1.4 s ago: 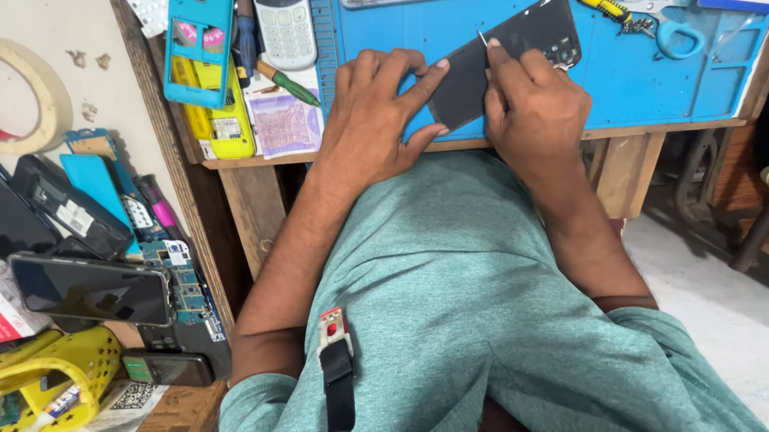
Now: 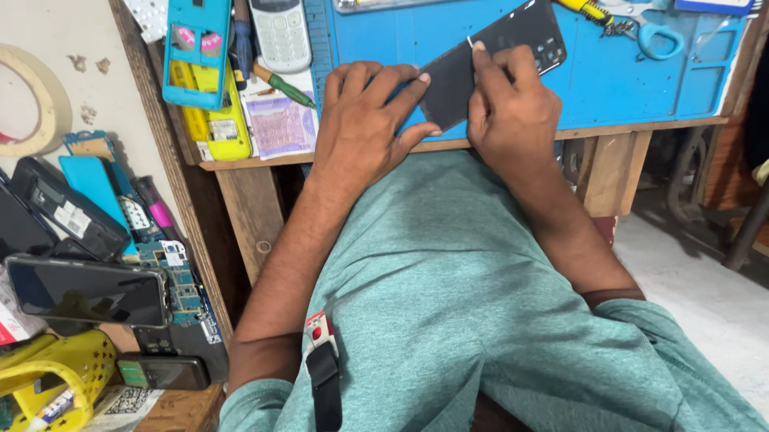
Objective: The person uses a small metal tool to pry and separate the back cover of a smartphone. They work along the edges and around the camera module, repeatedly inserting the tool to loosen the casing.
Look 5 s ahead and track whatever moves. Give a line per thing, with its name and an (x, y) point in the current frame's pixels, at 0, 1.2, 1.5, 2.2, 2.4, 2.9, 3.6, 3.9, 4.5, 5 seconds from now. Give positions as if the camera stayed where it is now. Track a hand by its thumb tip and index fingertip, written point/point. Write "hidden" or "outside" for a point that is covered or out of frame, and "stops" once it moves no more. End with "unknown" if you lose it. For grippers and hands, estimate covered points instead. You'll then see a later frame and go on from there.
small thin metal pry tool: (473, 50) (479, 44) (432, 69) (425, 72) (435, 70) (487, 39) (429, 78) (451, 58) (426, 80) (437, 69)
right hand: (475, 87)/(471, 46) (473, 80)/(469, 46) (441, 103)/(434, 69) (434, 104)/(427, 68) (447, 95)/(441, 69) (496, 71)/(496, 44) (437, 106)/(434, 77) (457, 94)/(449, 61) (443, 104)/(431, 80) (446, 103)/(438, 73)

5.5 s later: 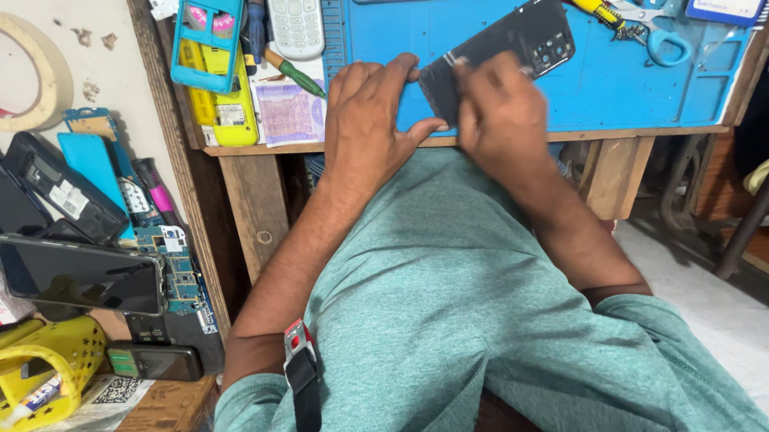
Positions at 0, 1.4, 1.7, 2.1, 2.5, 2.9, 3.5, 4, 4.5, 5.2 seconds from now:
small thin metal pry tool: (453, 62) (477, 98) (532, 81) (556, 37) (535, 8) (532, 9) (518, 18) (531, 11) (504, 25) (534, 2)
left hand: (443, 127)/(413, 57) (420, 49)/(413, 38) (469, 103)/(458, 25) (471, 121)/(478, 62) (475, 120)/(480, 56) (475, 117)/(479, 55) (475, 117)/(479, 58) stops
right hand: (460, 99)/(450, 66) (489, 110)/(487, 97) (533, 90)/(535, 82) (555, 62)/(557, 34) (551, 53)/(545, 15) (540, 54)/(535, 17) (540, 57)/(533, 24) (536, 49)/(535, 18) (509, 62)/(509, 29) (542, 57)/(541, 1)

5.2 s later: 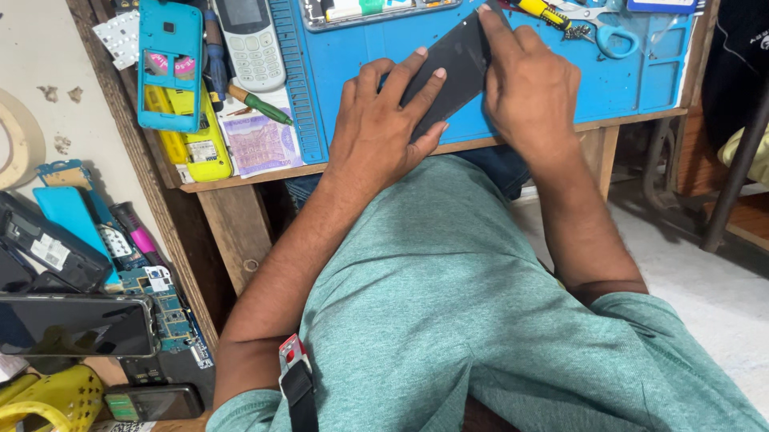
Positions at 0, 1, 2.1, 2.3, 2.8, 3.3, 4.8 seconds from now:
black smartphone back cover: (454, 74) (454, 74) (450, 75) (450, 75) (451, 76) (450, 76) (430, 88)
small thin metal pry tool: (483, 12) hidden hidden hidden hidden hidden (491, 58)
left hand: (442, 130)/(439, 75) (441, 129)/(439, 75) (438, 130)/(435, 76) (439, 130)/(433, 77) (441, 131)/(434, 77) (439, 134)/(433, 79) (453, 141)/(456, 62)
right hand: (498, 63)/(489, 11) (489, 68)/(487, 14) (462, 88)/(449, 37) (481, 73)/(472, 20) (460, 92)/(451, 38) (455, 100)/(440, 52) (535, 58)/(511, 52)

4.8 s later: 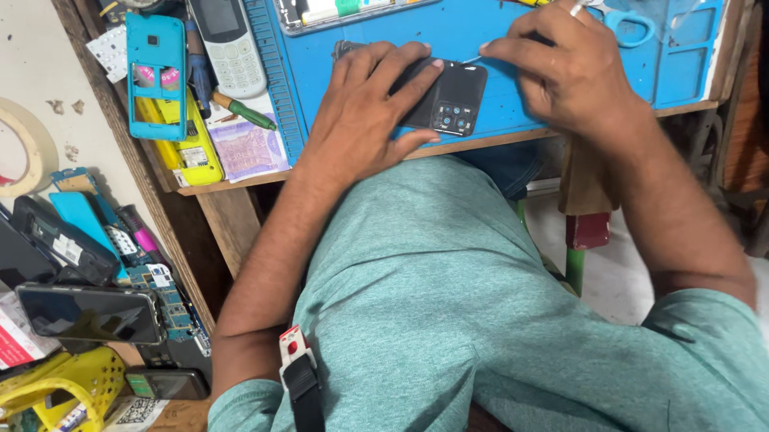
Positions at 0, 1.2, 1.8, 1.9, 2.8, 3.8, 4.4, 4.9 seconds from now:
small thin metal pry tool: (476, 59) (462, 81) stops
left hand: (437, 145)/(437, 64) (423, 152)/(436, 96) (420, 155)/(435, 100) stops
right hand: (524, 58)/(495, 52) (486, 76)/(477, 79) (481, 81)/(476, 84) (484, 77)/(474, 80) (482, 83)/(471, 84) stops

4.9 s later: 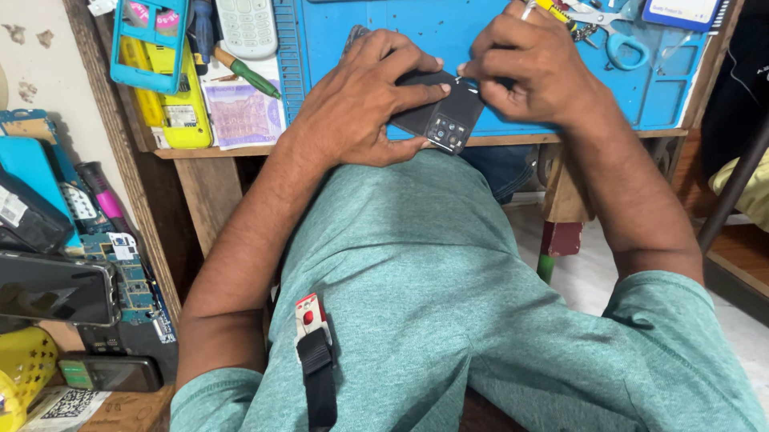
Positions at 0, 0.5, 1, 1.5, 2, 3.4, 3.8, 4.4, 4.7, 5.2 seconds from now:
small thin metal pry tool: (460, 77) (462, 80) (460, 78) (479, 75) (467, 75) (474, 81) (502, 74) (492, 89) (491, 88) (498, 87)
left hand: (421, 147)/(440, 92) (422, 147)/(443, 92) (421, 146)/(441, 90) (421, 144)/(443, 74) (422, 144)/(452, 80) (424, 145)/(453, 82) (459, 97)/(463, 74) (467, 77)/(463, 68) (471, 81)/(471, 74) (477, 79)/(464, 74)
right hand: (482, 77)/(477, 80) (480, 81)/(478, 81) (479, 79)/(483, 78) (504, 80)/(492, 77) (498, 81)/(490, 80) (499, 81)/(490, 78) (521, 79)/(510, 74) (512, 93)/(504, 90) stops

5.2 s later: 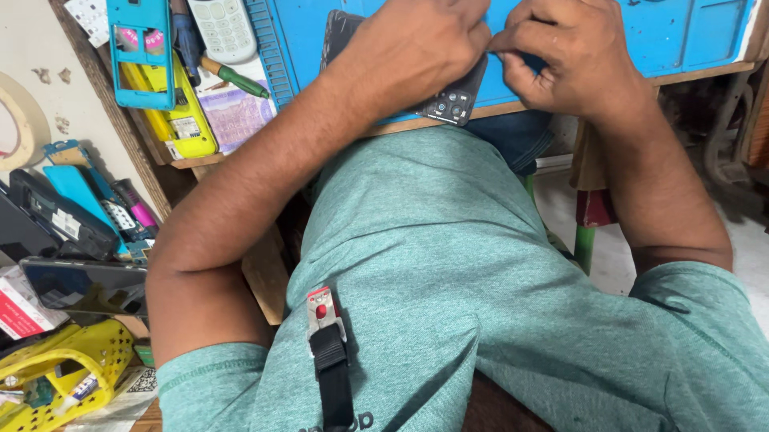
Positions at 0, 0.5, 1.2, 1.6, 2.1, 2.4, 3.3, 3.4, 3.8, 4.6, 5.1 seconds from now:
small thin metal pry tool: (494, 52) (484, 49) (483, 47) (483, 47) (467, 38) (438, 41) (473, 36) (472, 37) (468, 41) (457, 46) (476, 37)
left hand: (467, 46)/(452, 43) (452, 36)/(454, 21) (450, 43)/(447, 30) (390, 114)/(383, 107) (433, 172)/(420, 162) (450, 173)/(429, 138) (458, 43)/(441, 31) (456, 37)/(444, 29) (430, 71)/(451, 37) (434, 74)/(435, 53) (434, 79)/(446, 45)
right hand: (513, 52)/(504, 49) (508, 50)/(501, 54) (507, 48)/(500, 51) (510, 45)/(499, 46) (492, 36)/(480, 34) (474, 39)/(456, 35) (505, 30)/(488, 33) (504, 30)/(486, 33) (488, 33)/(488, 40) (474, 49)/(464, 56) (510, 27)/(491, 33)

